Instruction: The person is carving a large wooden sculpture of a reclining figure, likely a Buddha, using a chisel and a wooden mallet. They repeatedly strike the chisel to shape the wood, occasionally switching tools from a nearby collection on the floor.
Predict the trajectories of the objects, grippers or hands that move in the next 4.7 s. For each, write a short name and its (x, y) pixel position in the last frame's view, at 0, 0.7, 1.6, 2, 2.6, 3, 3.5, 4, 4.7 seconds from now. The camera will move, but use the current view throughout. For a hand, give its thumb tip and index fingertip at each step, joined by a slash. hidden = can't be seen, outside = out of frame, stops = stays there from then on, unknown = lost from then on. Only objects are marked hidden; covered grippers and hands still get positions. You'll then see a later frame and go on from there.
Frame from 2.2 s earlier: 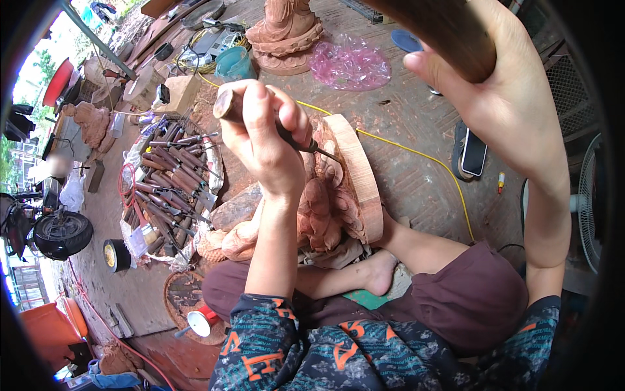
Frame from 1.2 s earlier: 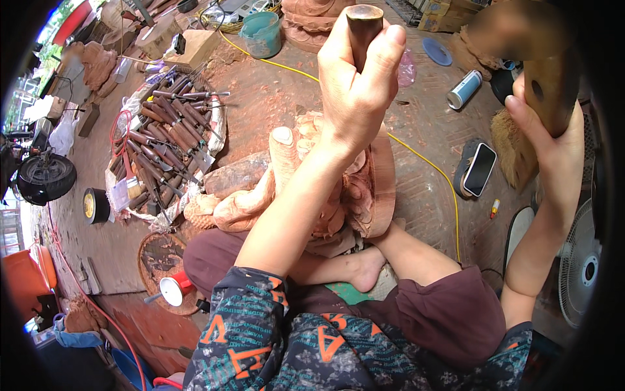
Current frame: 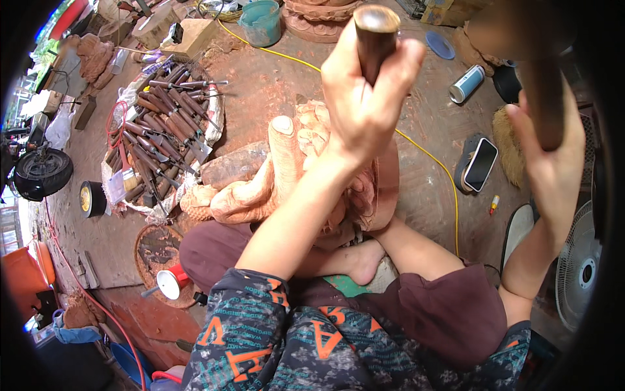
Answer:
flat wooden mallet with holes: (540, 88) (483, 117) (418, 158) (419, 157) (424, 154) (426, 153) (426, 151) (429, 150) (415, 153)
dark wooden-handled gouge: (373, 59) (284, 95) (176, 116) hidden hidden hidden hidden hidden hidden
left hand: (407, 43)/(399, 46) (246, 55)/(244, 41) (188, 117)/(177, 109) (198, 108)/(185, 101) (167, 150)/(164, 156) (161, 155)/(159, 156) (180, 159)/(177, 164) (155, 172)/(154, 180) (144, 175)/(145, 166)
right hand: (517, 106)/(522, 61) (447, 173)/(462, 146) (394, 198)/(408, 163) (395, 197)/(409, 162) (399, 197)/(412, 166) (401, 195)/(415, 165) (402, 195)/(415, 162) (403, 193)/(418, 159) (390, 197)/(402, 160)

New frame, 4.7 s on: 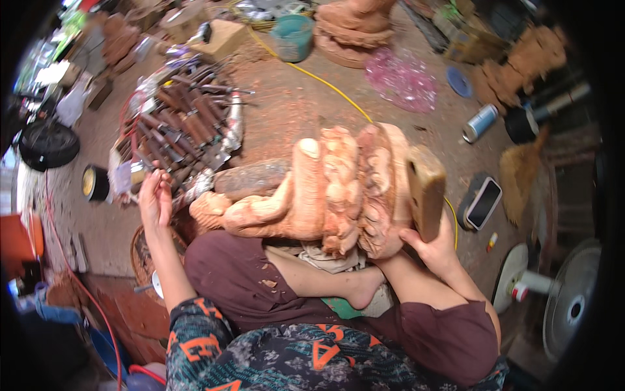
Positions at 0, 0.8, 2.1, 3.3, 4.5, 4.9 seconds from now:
flat wooden mallet with holes: (427, 194) (411, 193) (420, 188) (442, 188) (577, 197) (569, 169)
thin wooden-handled chisel: (159, 186) (352, 123) (331, 156) (204, 112) hidden hidden
left hand: (151, 174)/(152, 165) (376, 141)/(368, 117) (327, 132)/(328, 127) (207, 114)/(196, 113) (506, 179)/(504, 129) (502, 179)/(489, 138)
right hand: (398, 232)/(413, 199) (396, 232)/(408, 198) (395, 233)/(408, 198) (409, 228)/(424, 201) (562, 187)/(578, 145) (546, 200)/(565, 170)

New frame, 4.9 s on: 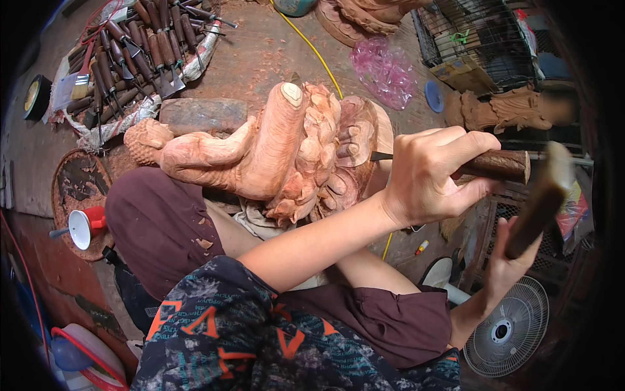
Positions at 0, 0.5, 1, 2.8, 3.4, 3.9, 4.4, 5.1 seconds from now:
flat wooden mallet with holes: (537, 203) (540, 222) (534, 160) (534, 193) (524, 157) (483, 65) (509, 89) (491, 231)
flat-bladed wooden-handled chisel: (457, 163) (459, 167) (447, 131) (366, 84) (365, 88) (402, 94) (413, 171) (449, 202)
left hand: (489, 185)/(491, 146) (509, 194)/(500, 155) (499, 133)/(479, 107) (364, 8)/(388, 27) (360, 9)/(373, 35) (436, 43)/(423, 58) (442, 146)/(421, 138) (422, 180)/(418, 155)
right hand: (509, 221)/(533, 202) (516, 214)/(542, 189) (521, 195)/(537, 171) (482, 219)/(498, 210) (488, 177)/(506, 157) (543, 138)/(523, 66) (539, 171)/(532, 105) (512, 223)/(536, 178)

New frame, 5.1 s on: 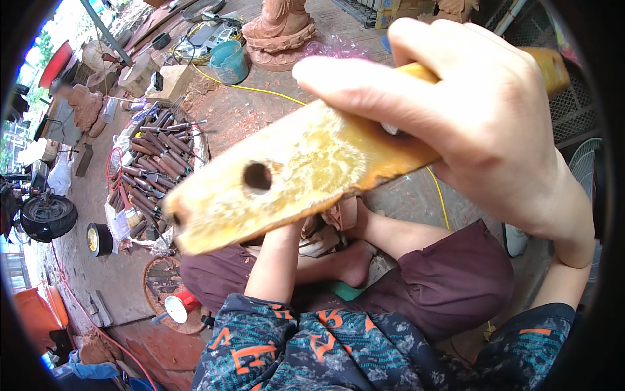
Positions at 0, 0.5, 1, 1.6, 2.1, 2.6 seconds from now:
flat wooden mallet with holes: (327, 156) (486, 81) (538, 146) (541, 128) (533, 116) (536, 112)
flat-bladed wooden-handled chisel: (336, 152) (387, 144) (366, 136) (380, 142) (357, 141) (386, 139)
left hand: (284, 161)/(290, 141) (420, 154)/(403, 113) (426, 145)/(394, 80) (444, 153)/(428, 106) (422, 151)/(380, 93) (452, 149)/(428, 100)
right hand: (391, 118)/(324, 73) (475, 158)/(473, 104) (497, 142)/(521, 81) (495, 144)/(513, 86) (502, 148)/(511, 114) (488, 140)/(509, 80)

